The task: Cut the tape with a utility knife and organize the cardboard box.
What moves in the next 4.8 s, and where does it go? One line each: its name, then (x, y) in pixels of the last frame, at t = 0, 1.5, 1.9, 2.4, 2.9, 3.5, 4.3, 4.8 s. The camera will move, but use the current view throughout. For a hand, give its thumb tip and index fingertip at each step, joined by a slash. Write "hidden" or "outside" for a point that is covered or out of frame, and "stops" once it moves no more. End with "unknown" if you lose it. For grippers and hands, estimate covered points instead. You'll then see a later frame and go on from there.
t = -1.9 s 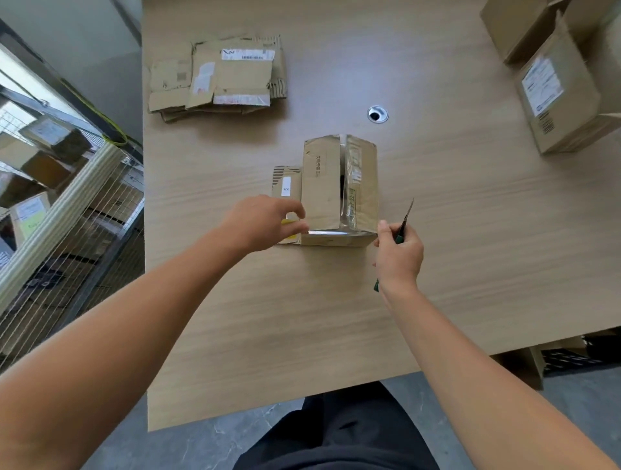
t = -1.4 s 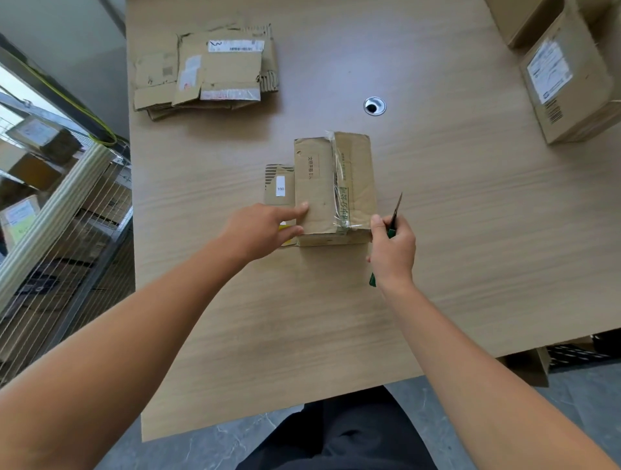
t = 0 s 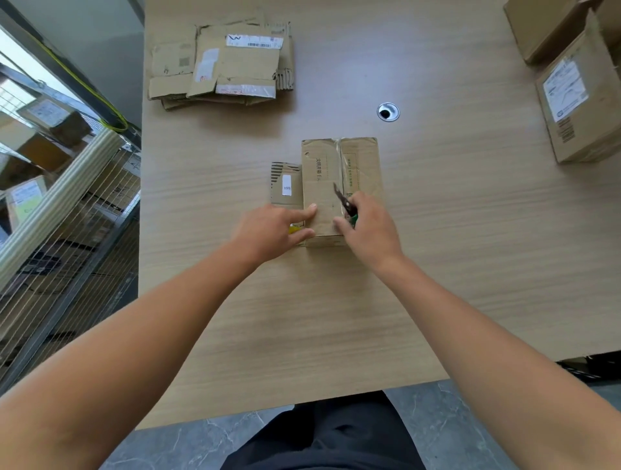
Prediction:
cardboard box with green print: (339, 187) (341, 186) (340, 188) (340, 189) (341, 191) (338, 188) (321, 196) (344, 209)
green utility knife: (349, 208) (351, 212) (329, 281) (315, 266) (322, 275) (318, 221) (319, 201) (347, 230)
yellow tape roll: (295, 229) (282, 227) (284, 227) (287, 228) (289, 229) (282, 234) (234, 210) (236, 218)
left hand: (313, 227)/(315, 203) (296, 225)/(307, 193) (297, 223)/(311, 195) (297, 223)/(312, 193) (298, 224)/(317, 196) (293, 234)/(309, 208) (249, 206)/(249, 169) (252, 214)/(246, 184)
right hand: (334, 221)/(346, 215) (334, 221)/(346, 194) (305, 258)/(315, 259) (309, 248)/(304, 257) (312, 277)/(316, 283) (305, 233)/(322, 219) (309, 222)/(328, 191) (354, 238)/(350, 228)

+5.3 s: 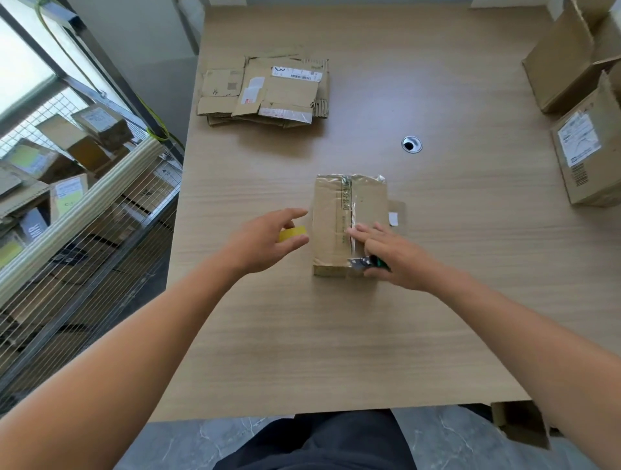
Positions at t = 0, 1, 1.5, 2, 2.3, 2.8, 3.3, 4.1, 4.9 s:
cardboard box with green print: (351, 223) (364, 223) (364, 223) (364, 223) (364, 223) (365, 225) (365, 224) (361, 222) (359, 221)
green utility knife: (374, 263) (363, 253) (362, 242) (393, 248) (437, 253) (422, 263) (418, 263) (366, 258) (371, 258)
yellow tape roll: (290, 234) (322, 240) (324, 242) (311, 246) (298, 274) (307, 259) (308, 260) (315, 275) (307, 271)
left hand: (304, 237)/(304, 209) (335, 251)/(337, 210) (336, 255)/(337, 213) (319, 232)/(322, 220) (325, 261)/(317, 250) (330, 258)/(331, 225) (329, 260)/(331, 225) (332, 260)/(331, 226) (322, 270)/(328, 235)
right hand: (365, 269)/(376, 262) (347, 250)/(337, 237) (334, 240)/(339, 242) (370, 236)/(375, 236) (414, 246)/(418, 247) (410, 253)/(411, 255) (406, 253)/(411, 249) (360, 264)/(373, 260) (363, 265)/(381, 261)

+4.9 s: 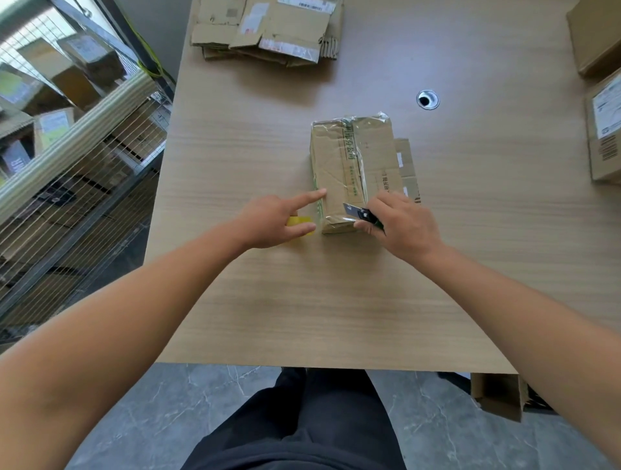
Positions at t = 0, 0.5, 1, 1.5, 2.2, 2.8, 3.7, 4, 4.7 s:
cardboard box with green print: (359, 172) (359, 165) (360, 164) (353, 163) (353, 163) (353, 163) (325, 147) (327, 139) (323, 134)
green utility knife: (368, 216) (377, 201) (348, 257) (343, 245) (342, 250) (354, 259) (334, 187) (330, 189) (286, 222)
yellow tape roll: (298, 224) (299, 221) (298, 218) (296, 213) (284, 203) (274, 193) (244, 211) (231, 213) (206, 222)
left hand: (313, 223)/(323, 187) (318, 214)/(334, 183) (318, 212)/(334, 180) (313, 214)/(303, 205) (313, 209)/(306, 209) (292, 193)/(278, 187) (283, 212)/(280, 210) (265, 227)/(262, 221) (238, 228)/(240, 226)
right hand: (358, 222)/(378, 220) (370, 212)/(384, 204) (339, 245)/(344, 242) (333, 234)/(339, 231) (325, 230)/(326, 232) (340, 260)/(346, 256) (322, 198)/(336, 187) (324, 191)/(337, 189) (288, 238)/(293, 207)

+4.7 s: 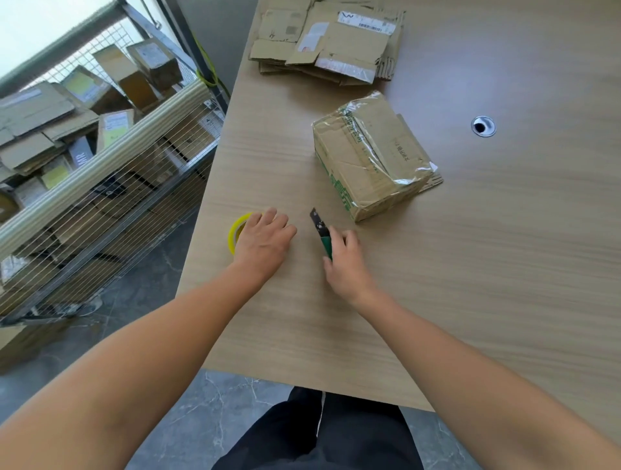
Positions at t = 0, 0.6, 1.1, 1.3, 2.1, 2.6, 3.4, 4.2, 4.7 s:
cardboard box with green print: (374, 157) (374, 157) (371, 148) (368, 147) (373, 160) (373, 162) (406, 114) (409, 165) (422, 163)
yellow tape roll: (248, 234) (248, 234) (261, 233) stops
left hand: (278, 242)/(279, 241) (292, 238)/(292, 233) (369, 171)/(330, 157) (372, 149)/(330, 152) (356, 104)/(353, 102) (363, 99)/(361, 106) (336, 86)/(349, 109) (346, 170)/(340, 142) (356, 168)/(325, 154)
right hand: (326, 257)/(334, 226) (330, 244)/(340, 222) (431, 159)/(442, 139) (409, 150)/(415, 131) (378, 106)/(368, 98) (372, 98)/(367, 106) (499, 75)/(469, 94) (427, 185)/(432, 160) (445, 184)/(480, 163)

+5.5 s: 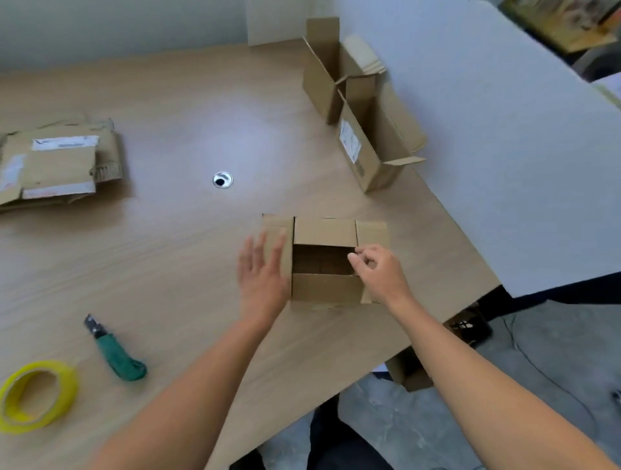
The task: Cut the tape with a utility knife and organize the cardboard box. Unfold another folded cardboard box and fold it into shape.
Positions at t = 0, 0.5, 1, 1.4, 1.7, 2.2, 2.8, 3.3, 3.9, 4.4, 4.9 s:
cardboard box with green print: (325, 259) (329, 263) (328, 261) (321, 262) (325, 262) (391, 235) (414, 215) stops
small cardboard box with white label: (50, 168) (50, 168) (50, 168) (50, 168) (50, 168) (50, 168) (50, 168) (56, 166) (103, 180) (225, 267) (224, 276)
left hand: (279, 273)/(277, 237) (327, 248)/(331, 208) (331, 280)/(336, 250) (333, 283)/(331, 257) (315, 269)/(298, 232) (402, 239)/(376, 213) (269, 199)/(250, 186) (8, 166)/outside (69, 175)/(27, 152) (175, 269)/(189, 262) (191, 282)/(203, 271)
right hand: (350, 256)/(358, 272) (344, 327)/(353, 277) (354, 317)/(358, 271) (356, 316)/(356, 271) (365, 313)/(366, 261) (437, 255)/(439, 226) (296, 205)/(299, 180) (72, 170)/(85, 150) (96, 149)/(114, 128) (248, 253)/(245, 235) (244, 270)/(238, 242)

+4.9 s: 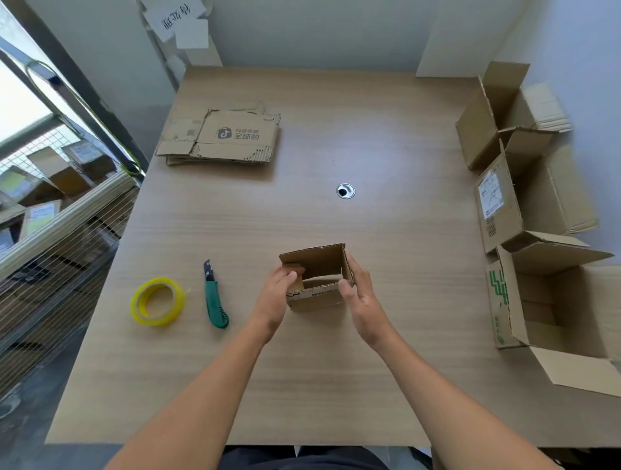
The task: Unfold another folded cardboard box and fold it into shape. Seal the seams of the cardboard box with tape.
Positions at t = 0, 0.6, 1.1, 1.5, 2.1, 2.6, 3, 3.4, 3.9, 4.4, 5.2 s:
yellow tape roll: (158, 301) (158, 301) (158, 301) (158, 301) (158, 301) (158, 301) (158, 301) (158, 301) (158, 301) (158, 297) (250, 272)
small cardboard box with white label: (317, 277) (314, 288) (314, 303) (315, 307) (312, 296) (310, 303) (306, 300) (307, 319) (288, 299) (261, 292) (271, 294)
left hand: (293, 271)/(305, 266) (313, 312)/(287, 264) (294, 285)/(293, 280) (298, 293)/(292, 283) (298, 293)/(283, 272) (298, 305)/(290, 281) (293, 293)/(291, 274) (301, 318)/(292, 304) (281, 297)/(281, 281) (175, 309)/(166, 301) (264, 294)/(249, 286)
right hand: (341, 281)/(345, 254) (323, 314)/(324, 276) (332, 305)/(325, 281) (326, 305)/(337, 286) (329, 290)/(332, 273) (328, 303)/(326, 275) (323, 290)/(328, 269) (324, 305)/(324, 303) (301, 300)/(306, 281) (272, 298)/(281, 266) (282, 277)/(282, 278)

